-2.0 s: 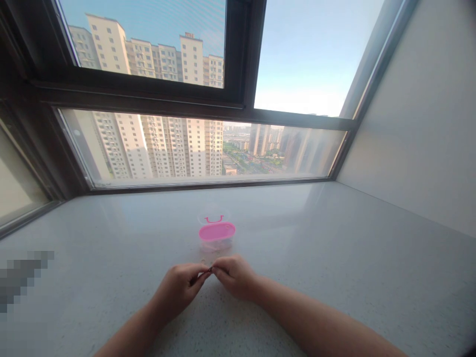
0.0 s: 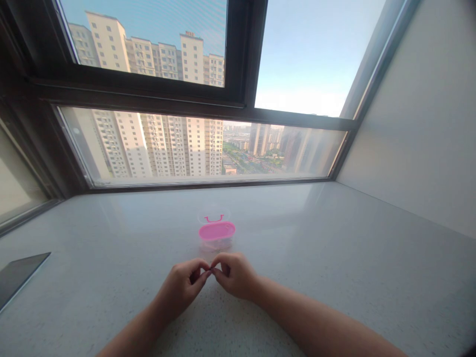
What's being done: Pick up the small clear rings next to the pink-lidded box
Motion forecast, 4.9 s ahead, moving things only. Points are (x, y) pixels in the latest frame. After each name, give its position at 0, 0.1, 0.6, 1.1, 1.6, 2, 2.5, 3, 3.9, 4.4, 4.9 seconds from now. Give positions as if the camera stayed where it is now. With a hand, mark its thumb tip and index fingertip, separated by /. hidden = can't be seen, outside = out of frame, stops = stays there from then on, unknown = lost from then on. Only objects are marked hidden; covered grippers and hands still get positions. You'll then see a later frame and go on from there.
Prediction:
small dark ring: (209, 270) (209, 270) (196, 243) (204, 225) (206, 227) stops
left hand: (210, 272)/(210, 276) (209, 272)/(208, 277) (196, 242)/(194, 247) (204, 227)/(205, 228) (206, 228)/(206, 230) (205, 226)/(205, 226) (210, 265)/(208, 271) (210, 259)/(209, 263) (197, 269)/(196, 262) (198, 268)/(195, 272) (198, 269)/(199, 269)
right hand: (216, 273)/(212, 271) (215, 273)/(212, 269) (218, 266)/(215, 264) (219, 268)/(211, 261) (223, 260)/(219, 258) (224, 258)/(222, 257) (229, 261)/(226, 258) (223, 265)/(221, 265) (222, 271)/(210, 265) (219, 265)/(211, 265) (218, 264)/(213, 266)

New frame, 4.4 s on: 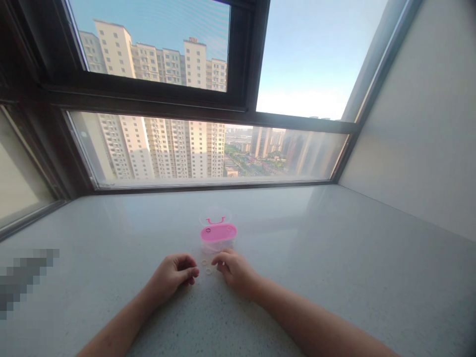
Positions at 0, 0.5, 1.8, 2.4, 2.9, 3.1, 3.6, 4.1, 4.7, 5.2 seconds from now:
left hand: (200, 269)/(196, 273) (200, 270)/(201, 270) (189, 274)/(190, 285) (202, 272)/(201, 278) (201, 267)/(198, 274) (202, 268)/(199, 274) (202, 268)/(199, 274) (203, 269)/(199, 276) stops
right hand: (221, 267)/(212, 267) (219, 266)/(215, 267) (225, 275)/(224, 280) (219, 274)/(219, 275) stops

